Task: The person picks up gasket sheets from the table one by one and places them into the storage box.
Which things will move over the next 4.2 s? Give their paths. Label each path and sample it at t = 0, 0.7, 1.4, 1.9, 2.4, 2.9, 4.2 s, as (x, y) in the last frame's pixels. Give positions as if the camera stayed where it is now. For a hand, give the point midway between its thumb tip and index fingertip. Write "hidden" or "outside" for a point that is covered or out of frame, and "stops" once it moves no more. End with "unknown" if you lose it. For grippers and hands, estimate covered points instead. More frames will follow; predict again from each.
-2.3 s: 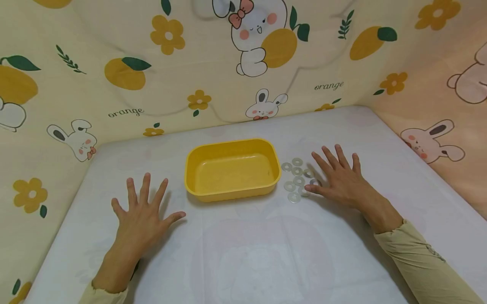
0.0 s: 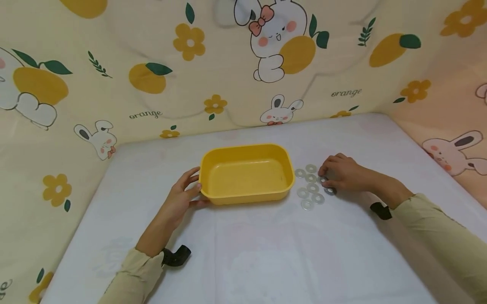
silver metal washer: (323, 180) (321, 176) (323, 175) (322, 177) (321, 172) (314, 167) (292, 160)
right hand: (326, 181) (323, 177) (323, 178) (324, 179) (323, 174) (317, 169) (295, 163)

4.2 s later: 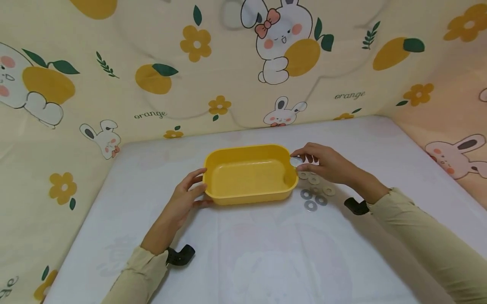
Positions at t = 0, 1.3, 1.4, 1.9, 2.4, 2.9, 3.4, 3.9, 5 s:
silver metal washer: (296, 161) (272, 157) (271, 160) (272, 171) stops
right hand: (298, 164) (275, 159) (274, 159) (281, 159) (295, 161) (316, 166) (319, 168) stops

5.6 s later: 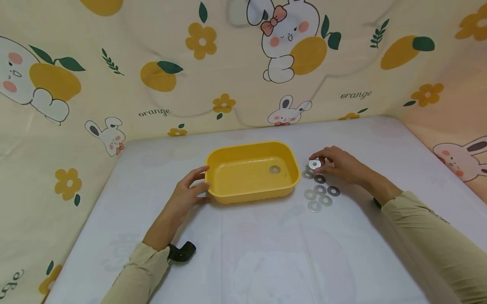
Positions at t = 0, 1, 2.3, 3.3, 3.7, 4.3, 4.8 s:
silver metal washer: (314, 164) (308, 163) (274, 154) (263, 155) (264, 167) stops
right hand: (316, 167) (310, 165) (277, 157) (266, 155) (272, 154) (290, 160) (308, 163)

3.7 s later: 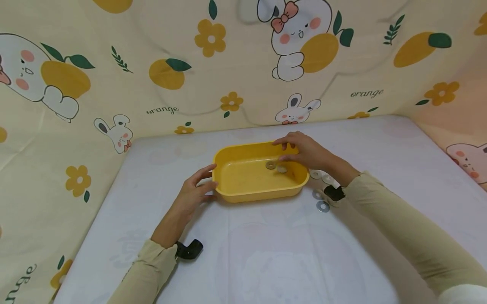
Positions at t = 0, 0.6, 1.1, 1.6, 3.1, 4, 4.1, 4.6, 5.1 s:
right hand: (280, 153) (299, 159) (317, 163) (323, 173) (317, 177) (314, 175) stops

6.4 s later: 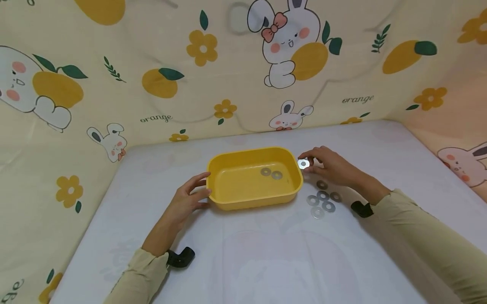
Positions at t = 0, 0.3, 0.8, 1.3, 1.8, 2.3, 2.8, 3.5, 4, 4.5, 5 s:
silver metal washer: (304, 164) (302, 158) (286, 156) (271, 161) (260, 165) (257, 165) (257, 179) stops
right hand: (306, 166) (305, 161) (290, 159) (274, 164) (262, 168) (260, 167) (265, 165) (296, 164) (317, 171) (316, 195) (317, 211)

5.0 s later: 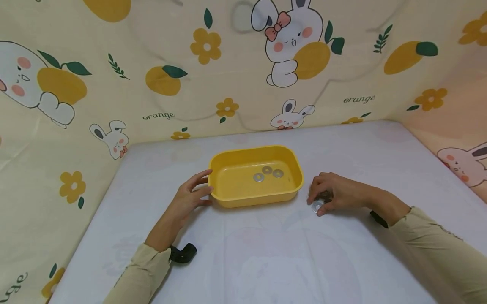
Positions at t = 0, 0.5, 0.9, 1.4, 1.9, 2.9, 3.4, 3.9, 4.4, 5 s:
silver metal washer: (317, 206) (320, 192) (322, 191) (322, 189) (320, 191) (320, 180) (320, 178) (319, 176) (314, 172) (298, 164)
right hand: (318, 209) (321, 196) (323, 194) (322, 193) (321, 194) (323, 183) (323, 179) (323, 177) (317, 175) (301, 166)

